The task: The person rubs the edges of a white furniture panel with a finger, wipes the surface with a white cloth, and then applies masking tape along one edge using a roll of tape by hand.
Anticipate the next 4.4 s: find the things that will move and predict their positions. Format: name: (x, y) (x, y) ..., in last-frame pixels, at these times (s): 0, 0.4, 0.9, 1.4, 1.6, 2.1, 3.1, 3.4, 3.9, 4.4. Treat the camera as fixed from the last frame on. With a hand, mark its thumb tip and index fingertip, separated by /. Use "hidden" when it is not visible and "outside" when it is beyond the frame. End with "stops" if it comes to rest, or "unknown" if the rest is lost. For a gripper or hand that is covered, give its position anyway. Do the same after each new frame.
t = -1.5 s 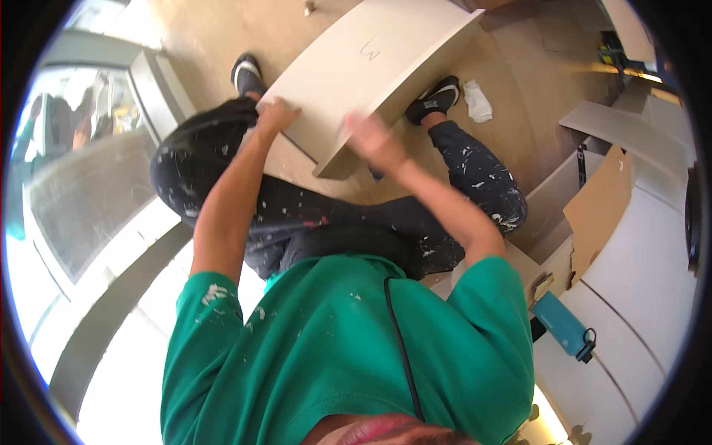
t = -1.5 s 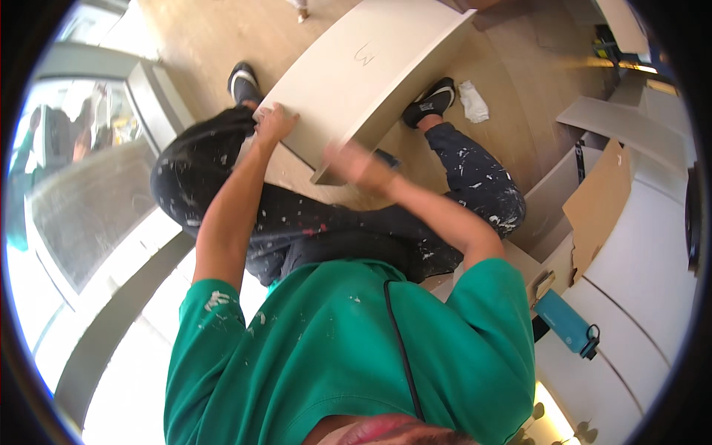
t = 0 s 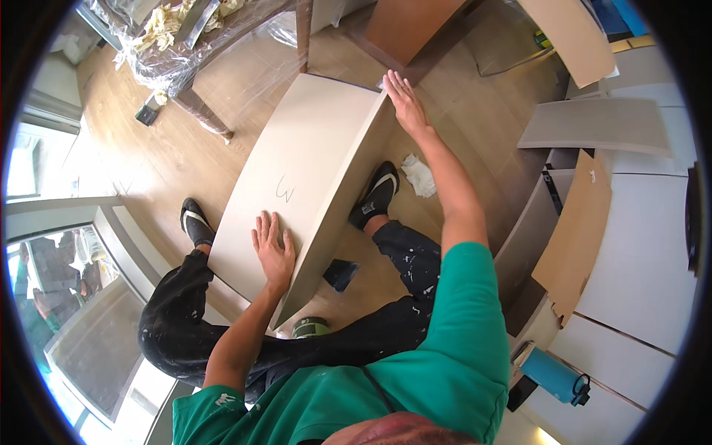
small folded sandpaper piece: (384, 85) (386, 91) (478, 254) (444, 316) (444, 320) (451, 308) (447, 305) (449, 310) (460, 259) (333, 182)
left hand: (285, 233)/(273, 214) (289, 233)/(277, 214) (316, 230)/(307, 204) (365, 117)/(375, 91) (376, 87)/(379, 68) (333, 182)/(332, 156) (321, 217)/(323, 185) (362, 132)/(367, 103) (329, 192)/(338, 162) (293, 187)/(279, 172)
right hand: (396, 94)/(385, 75) (394, 96)/(384, 85) (481, 282)/(481, 255) (452, 328)/(451, 315) (448, 329)/(450, 319) (460, 322)/(460, 308) (456, 320)/(457, 304) (456, 321)/(455, 309) (471, 268)/(470, 240) (357, 185)/(339, 177)

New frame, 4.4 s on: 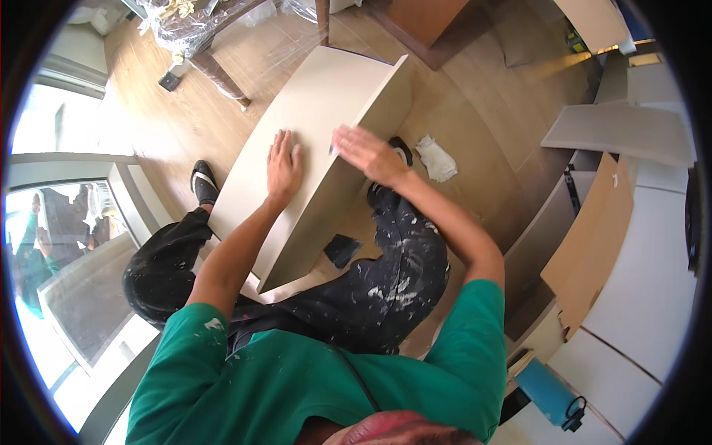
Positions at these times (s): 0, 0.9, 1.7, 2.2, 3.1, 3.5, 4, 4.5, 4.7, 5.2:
small folded sandpaper piece: (335, 145) (388, 68) (437, 49) (398, 75) (405, 60) (395, 73) (349, 137) (357, 126) (367, 111) (366, 115)
right hand: (359, 151)/(341, 140) (402, 84)/(388, 65) (441, 62)/(439, 44) (404, 86)/(399, 73) (411, 69)/(407, 59) (402, 86)/(396, 76) (366, 137)/(358, 129) (369, 136)/(361, 125) (372, 130)/(364, 119) (369, 137)/(359, 125)

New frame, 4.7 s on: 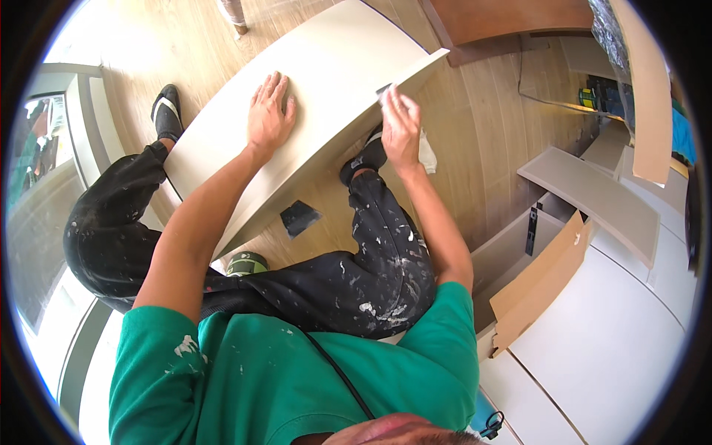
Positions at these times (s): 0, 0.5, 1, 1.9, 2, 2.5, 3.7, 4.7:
white wooden drawer: (305, 122) (305, 122) (305, 122) (305, 122) (305, 122) (305, 122) (294, 121) (282, 125)
small folded sandpaper piece: (385, 92) (383, 97) (303, 155) (507, 370) (482, 349) hidden hidden hidden
left hand: (289, 98)/(285, 76) (291, 100)/(285, 78) (269, 98)/(270, 93) (267, 187)/(276, 159) (285, 170)/(296, 141) (375, 74)/(386, 56) (241, 238)/(216, 225) (250, 233)/(233, 228)
right hand: (381, 114)/(378, 100) (376, 121)/(370, 105) (315, 173)/(305, 159) (485, 377)/(503, 363) (471, 356)/(482, 343) (325, 267)/(324, 262) (347, 156)/(336, 162) (324, 177)/(307, 171)

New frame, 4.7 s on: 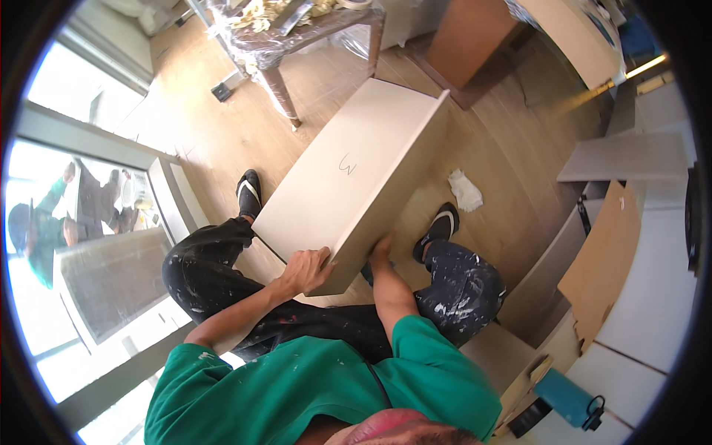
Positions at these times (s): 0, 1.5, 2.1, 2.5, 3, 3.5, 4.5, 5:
white wooden drawer: (354, 184) (386, 191) (395, 189) stops
left hand: (337, 262)/(322, 260) (329, 226)/(318, 232) (159, 168)/(179, 153) (123, 206)/(140, 181) (131, 187)/(149, 173) (161, 179)/(178, 168) (317, 292)/(341, 275) (430, 194)/(457, 178)
right hand: (396, 229)/(381, 228) (419, 225)/(438, 226) (330, 200)/(328, 166) (394, 68)/(410, 51) (315, 236)/(308, 212) (303, 229)/(309, 186) (517, 199)/(528, 186) (476, 331)/(485, 315)

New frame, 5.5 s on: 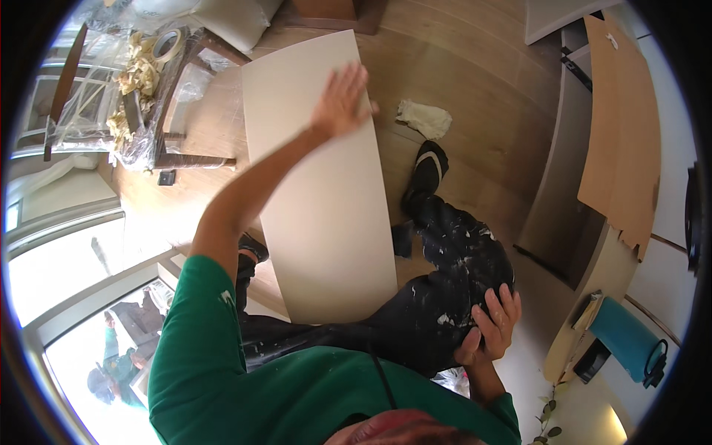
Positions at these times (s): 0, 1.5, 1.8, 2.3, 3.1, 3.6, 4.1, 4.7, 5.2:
white cloth: (424, 119) (424, 113) (417, 117) (313, 134) (327, 136) (333, 124) (327, 153) (273, 106) (299, 71)
left hand: (374, 108)/(363, 71) (291, 111)/(265, 99) (287, 122)/(260, 110) (278, 121)/(260, 109) unknown
right hand: (473, 329)/(472, 311) (441, 131)/(442, 111) (418, 116)/(419, 103) (330, 121)/(319, 111) (338, 112)/(326, 101) (345, 98)/(331, 88) (344, 138)/(336, 116) (275, 117)/(261, 96) (288, 72)/(287, 49)

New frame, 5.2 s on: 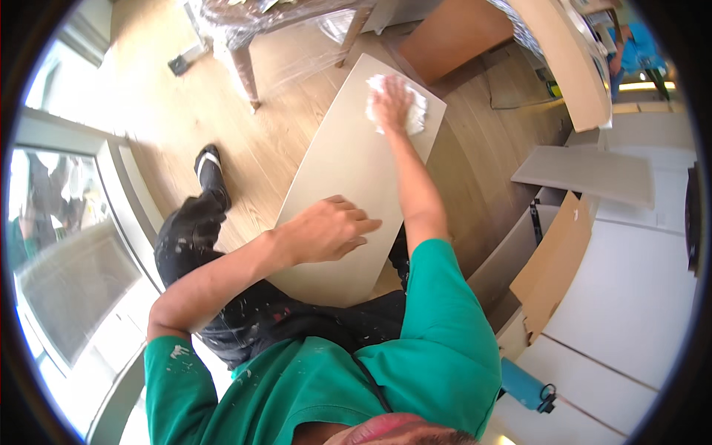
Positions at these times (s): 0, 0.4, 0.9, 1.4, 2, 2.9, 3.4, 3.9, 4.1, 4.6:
white cloth: (396, 105) (377, 117) (415, 107) (317, 196) (304, 257) (590, 289) (568, 319) (538, 298) stops
left hand: (363, 234)/(376, 212) (328, 258)/(337, 225) (311, 249)/(316, 214) (269, 175)/(274, 149) (254, 179)/(253, 159) (277, 179)/(287, 159) (309, 186)/(314, 167) (326, 225)/(327, 193) (320, 228)/(315, 193) (318, 252)/(312, 209)
right hand: (373, 91)/(386, 75) (360, 118)/(368, 93) (403, 92)/(418, 81) (291, 212)/(291, 179) (286, 273)/(279, 244) (629, 280)/(635, 266) (561, 291)/(564, 287) (411, 323)/(422, 312) (391, 226)/(392, 208) outside

